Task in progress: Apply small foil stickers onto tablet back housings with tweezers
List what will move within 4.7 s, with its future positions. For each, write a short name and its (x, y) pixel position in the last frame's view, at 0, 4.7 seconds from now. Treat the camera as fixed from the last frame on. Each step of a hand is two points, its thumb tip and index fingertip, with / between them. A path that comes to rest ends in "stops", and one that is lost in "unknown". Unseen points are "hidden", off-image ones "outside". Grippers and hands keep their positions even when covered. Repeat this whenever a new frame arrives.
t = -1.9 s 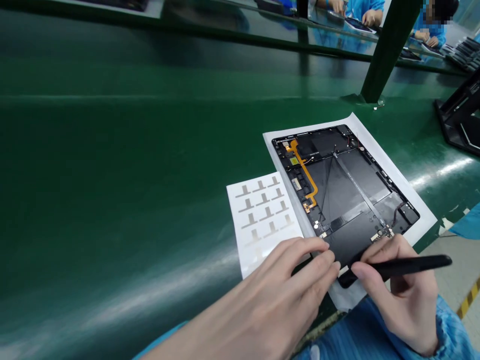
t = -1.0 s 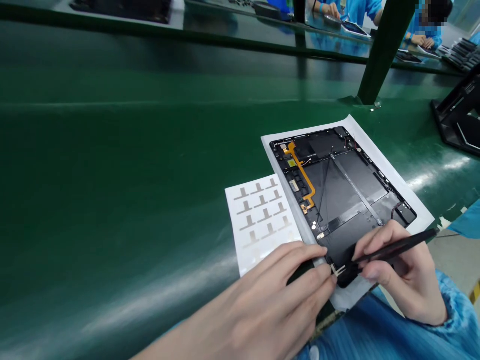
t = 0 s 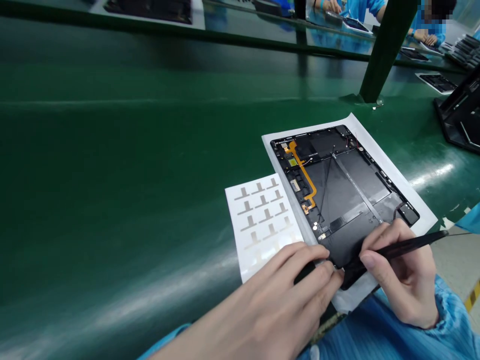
black tweezers: (396, 249) (316, 156)
right hand: (357, 257)/(370, 266) (292, 164)/(301, 164)

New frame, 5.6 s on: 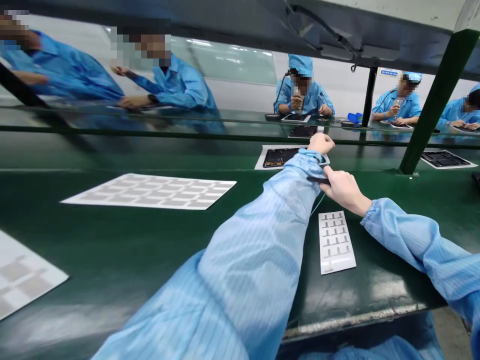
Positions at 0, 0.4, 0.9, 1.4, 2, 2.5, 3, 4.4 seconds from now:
black tweezers: (319, 180) (345, 240) (354, 188) (354, 170) (378, 156) (372, 151) (364, 145) (356, 239)
small white sticker sheet: (335, 241) (335, 241) (340, 253) (340, 250) (344, 245) (342, 243) (341, 254) (340, 255)
black tablet housing on white liner: (446, 159) (446, 159) (446, 159) (446, 159) (446, 159) (417, 158) (382, 148) (370, 213)
left hand: (341, 142)/(336, 138) (341, 162)/(338, 167) (349, 245)/(358, 228) (345, 244)/(357, 228) (343, 249)/(357, 231) (342, 254)/(356, 235) (345, 248)/(357, 232) (329, 271)/(335, 256)
right hand: (316, 184)/(320, 176) (330, 225)/(333, 230) (350, 190)/(354, 189) (354, 176)/(356, 173) (376, 164)/(381, 159) (384, 160)/(389, 156) (363, 155)/(365, 148) (338, 248)/(346, 251)

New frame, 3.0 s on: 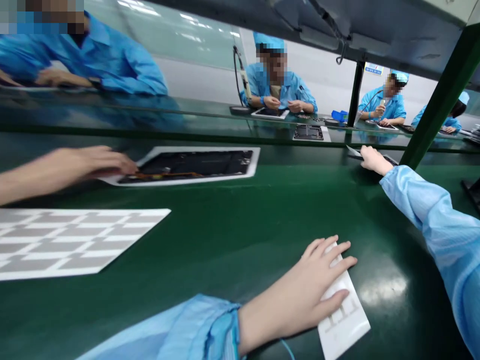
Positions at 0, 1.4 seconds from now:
black tweezers: (355, 152) (364, 302)
small white sticker sheet: (337, 305) (338, 316)
black tablet housing on white liner: (379, 158) (379, 256)
left hand: (342, 295)/(355, 267) (324, 347)/(333, 324)
right hand: (355, 163)/(356, 155) (339, 320)/(351, 324)

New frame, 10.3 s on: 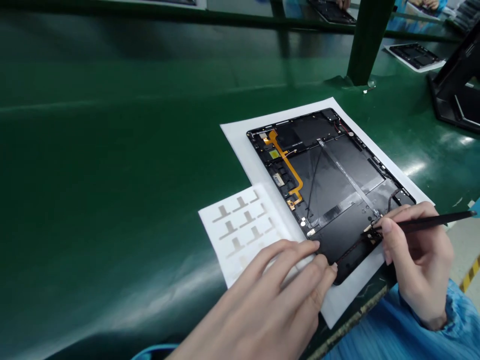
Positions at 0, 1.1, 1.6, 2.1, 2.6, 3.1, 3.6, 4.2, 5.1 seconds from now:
black tweezers: (421, 223) (392, 219) (407, 221) (404, 221) (402, 214) (314, 175) (311, 184) (308, 183) (308, 178)
small white sticker sheet: (244, 238) (244, 238) (244, 238) (244, 238) (271, 230) (283, 233) stops
black tablet housing on white liner: hidden (328, 194) (291, 113) (237, 86) outside stops
right hand: (383, 222)/(384, 230) (375, 215)/(369, 226) (387, 216)/(374, 230) (384, 215)/(375, 228) (374, 214)/(372, 229) (275, 181)/(298, 189) (292, 194)/(309, 198) (293, 193)/(305, 196) (271, 175)/(295, 189)

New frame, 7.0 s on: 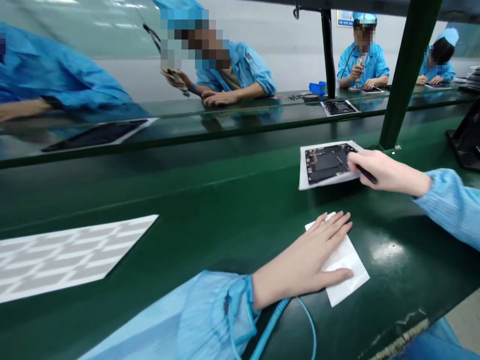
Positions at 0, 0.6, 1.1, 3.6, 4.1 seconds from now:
black tweezers: (360, 168) (474, 272) (424, 264) (433, 297) (430, 291)
small white sticker sheet: (337, 260) (318, 251) stops
black tablet housing on white liner: (332, 164) (378, 228) (377, 224) hidden hidden
small foil sticker: hidden hidden (372, 277) (371, 290) (372, 290)
left hand: (355, 276)/(352, 226) (361, 306)/(367, 308) (371, 312)/(374, 327) unknown
right hand: (362, 174)/(352, 177) (444, 271)/(429, 261) (405, 272)/(408, 267) (391, 295)/(400, 302) (396, 288)/(403, 298)

